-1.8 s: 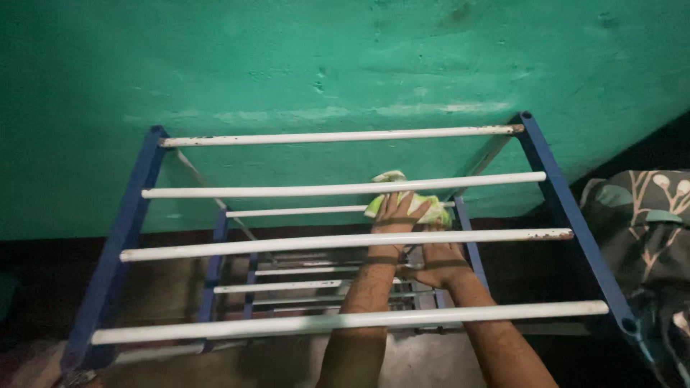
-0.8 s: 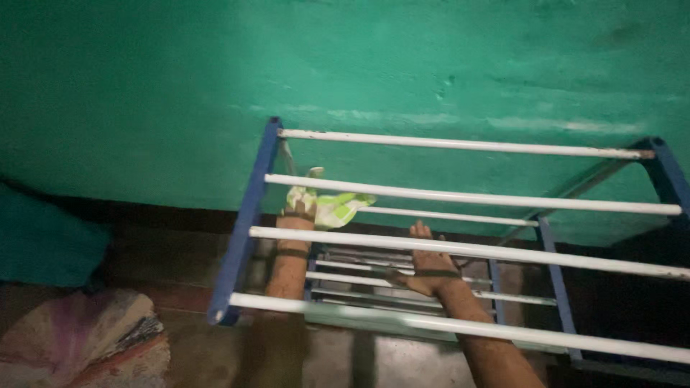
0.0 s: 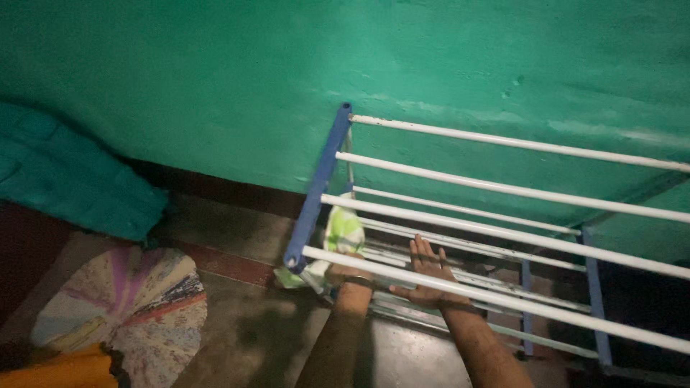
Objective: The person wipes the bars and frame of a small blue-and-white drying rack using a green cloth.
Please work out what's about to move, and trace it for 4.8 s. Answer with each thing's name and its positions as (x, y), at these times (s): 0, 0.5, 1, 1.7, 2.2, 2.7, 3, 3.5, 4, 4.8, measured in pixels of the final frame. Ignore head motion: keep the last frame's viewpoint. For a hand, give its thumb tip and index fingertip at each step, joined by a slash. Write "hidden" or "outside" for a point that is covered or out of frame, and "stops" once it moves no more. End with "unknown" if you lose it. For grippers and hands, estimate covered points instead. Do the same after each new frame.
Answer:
green and white cloth: (334, 244) (440, 267) (540, 268) (586, 242) (565, 242) (584, 274) (582, 293) (573, 321) (593, 373) outside
left hand: (358, 264)/(348, 256) (454, 274)/(447, 264) (493, 256)/(484, 250) (521, 299)/(509, 255) (522, 299)/(510, 254) (517, 298)/(506, 253) (515, 299)/(508, 252) (505, 297)/(503, 265) (522, 337)/(515, 295) (597, 386)/(653, 361)
right hand: (390, 289)/(415, 243) (452, 295)/(445, 267) (536, 273)/(551, 249) (595, 236)/(608, 240) (563, 258)/(567, 235) (578, 294)/(585, 275) (571, 317)/(575, 311) (567, 357)/(579, 320) outside/(637, 369) outside

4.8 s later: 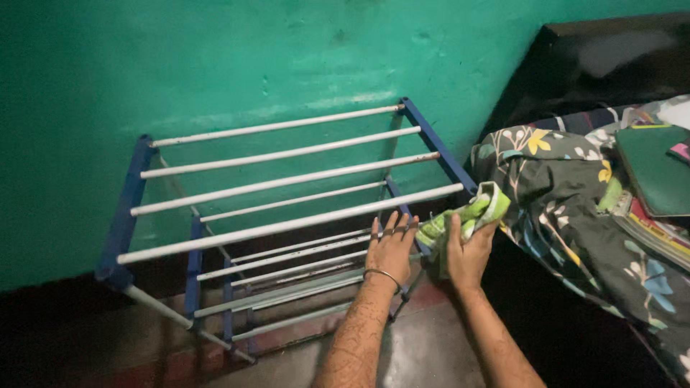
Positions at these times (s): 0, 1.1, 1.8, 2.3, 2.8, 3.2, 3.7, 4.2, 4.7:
green and white cloth: (466, 219) (436, 236) (432, 242) (420, 260) (426, 275) (407, 273) (398, 272) (395, 289) (366, 276)
left hand: (403, 252)/(415, 217) (381, 261)/(394, 235) (388, 269)/(384, 239) (390, 271)/(385, 244) (391, 282)/(401, 262) (378, 286)/(384, 269) (356, 290)/(359, 273) (350, 295)/(352, 279) (367, 286)/(358, 265)
right hand: (454, 219)/(499, 208) (445, 208)/(472, 194) (440, 214)/(464, 199) (430, 241)/(451, 225) (430, 269)/(453, 256) (411, 274)/(430, 255) (401, 279)/(417, 265) (397, 295)/(412, 279) (379, 277)/(372, 270)

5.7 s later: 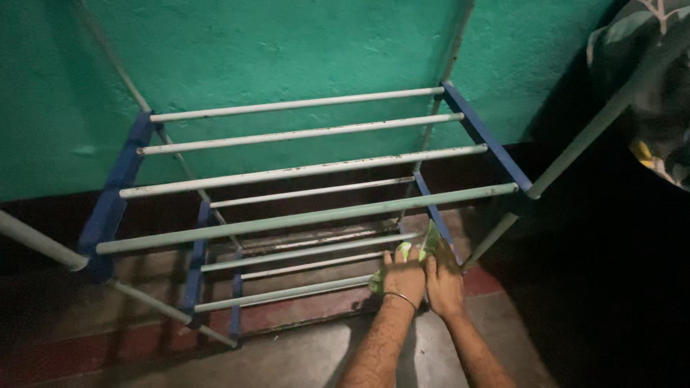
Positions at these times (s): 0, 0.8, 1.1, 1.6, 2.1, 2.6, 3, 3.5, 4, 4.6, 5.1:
green and white cloth: (410, 257) (372, 239) (348, 242) (267, 261) (222, 270) (308, 232) (403, 201) (418, 208) (381, 207) (303, 221) (246, 229)
left hand: (424, 268)/(424, 258) (378, 261)/(382, 242) (347, 266)/(354, 246) (265, 292)/(274, 261) (222, 290)/(228, 267) (313, 240)/(312, 227) (410, 209)/(416, 193) (417, 218)/(430, 205) (383, 224)/(393, 204) (304, 240)/(313, 220) (244, 245)/(252, 235)
right hand: (432, 257)/(442, 240) (383, 249)/(395, 224) (348, 250)/(367, 218) (304, 272)/(315, 236) (288, 288)/(297, 249) (371, 238)/(390, 206) (429, 224)/(448, 195) (431, 226)/(446, 196) (399, 234)/(415, 206) (316, 249)/(331, 205) (279, 256)/(305, 208)

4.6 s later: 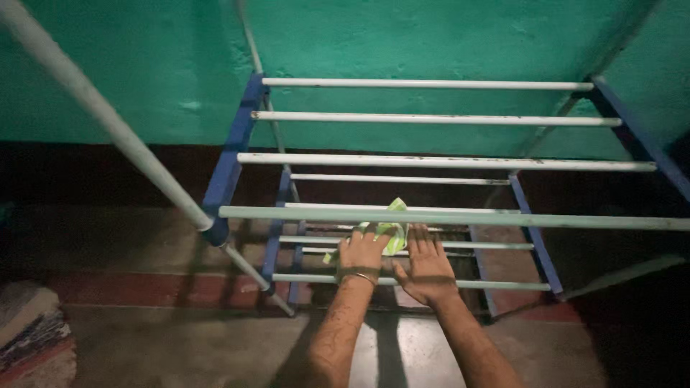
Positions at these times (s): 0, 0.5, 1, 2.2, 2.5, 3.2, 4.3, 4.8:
green and white cloth: (383, 231) (331, 227) (321, 212) (477, 200) (448, 197) (362, 193) (326, 190) (466, 160)
left hand: (381, 249)/(391, 231) (328, 242)/(335, 233) (319, 228)/(313, 225) (481, 214)/(491, 204) (449, 212)/(459, 201) (361, 207)/(369, 196) (332, 206)/(335, 190) (476, 170)/(479, 153)
right hand: (394, 263)/(414, 225) (363, 264)/(390, 223) (364, 268)/(391, 231) (475, 239)/(491, 216) (466, 240)/(481, 215) (423, 233)/(452, 201) (472, 219)/(495, 196) (468, 224)/(494, 194)

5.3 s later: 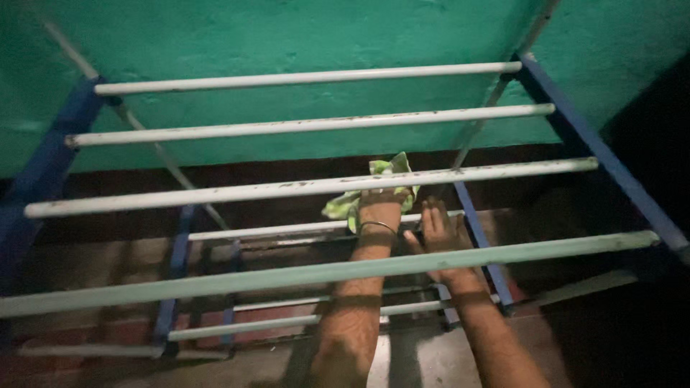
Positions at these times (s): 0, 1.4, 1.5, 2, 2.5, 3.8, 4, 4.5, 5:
green and white cloth: (377, 190) (203, 206) (200, 210) (195, 235) (166, 220) (178, 276) (164, 291) (307, 256) (406, 248)
left hand: (404, 197)/(401, 190) (219, 223)/(219, 217) (217, 228)/(217, 220) (212, 266)/(211, 262) (201, 227)/(176, 211) (218, 290)/(214, 284) (225, 302)/(212, 288) (306, 251)/(310, 241) (375, 269)/(364, 247)
right hand: (406, 237)/(427, 205) (419, 233)/(436, 208) (406, 235)/(424, 209) (258, 298)/(277, 249) (241, 308)/(260, 258) (246, 305)/(260, 260) (237, 316)/(258, 259) (296, 294)/(329, 245) (432, 261)/(442, 239)

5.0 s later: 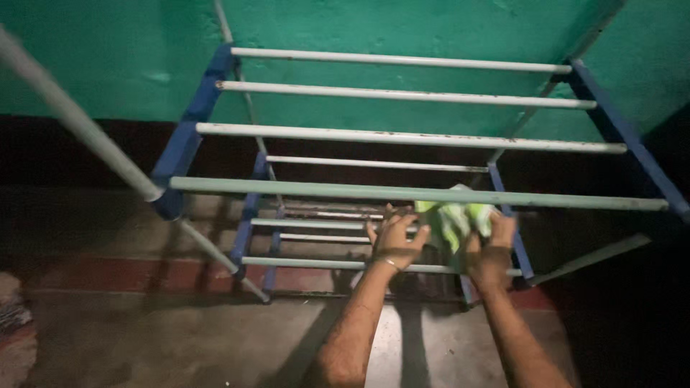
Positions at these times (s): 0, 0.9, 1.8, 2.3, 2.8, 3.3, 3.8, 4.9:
green and white cloth: (455, 219) (501, 205) (513, 158) (504, 178) (508, 205) (521, 234) (467, 264) (509, 298)
left hand: (427, 233)/(415, 214) (457, 230)/(440, 191) (456, 240)/(437, 196) (444, 234)/(437, 195) (455, 241)/(436, 197) (454, 238)/(437, 194) (442, 235)/(441, 215) (466, 317)/(489, 286)
right hand: (478, 232)/(491, 213) (488, 219)/(489, 207) (499, 184)/(509, 164) (490, 194)/(493, 181) (495, 216)/(498, 206) (500, 253)/(507, 239) (455, 288)/(473, 260) (491, 294)/(525, 291)

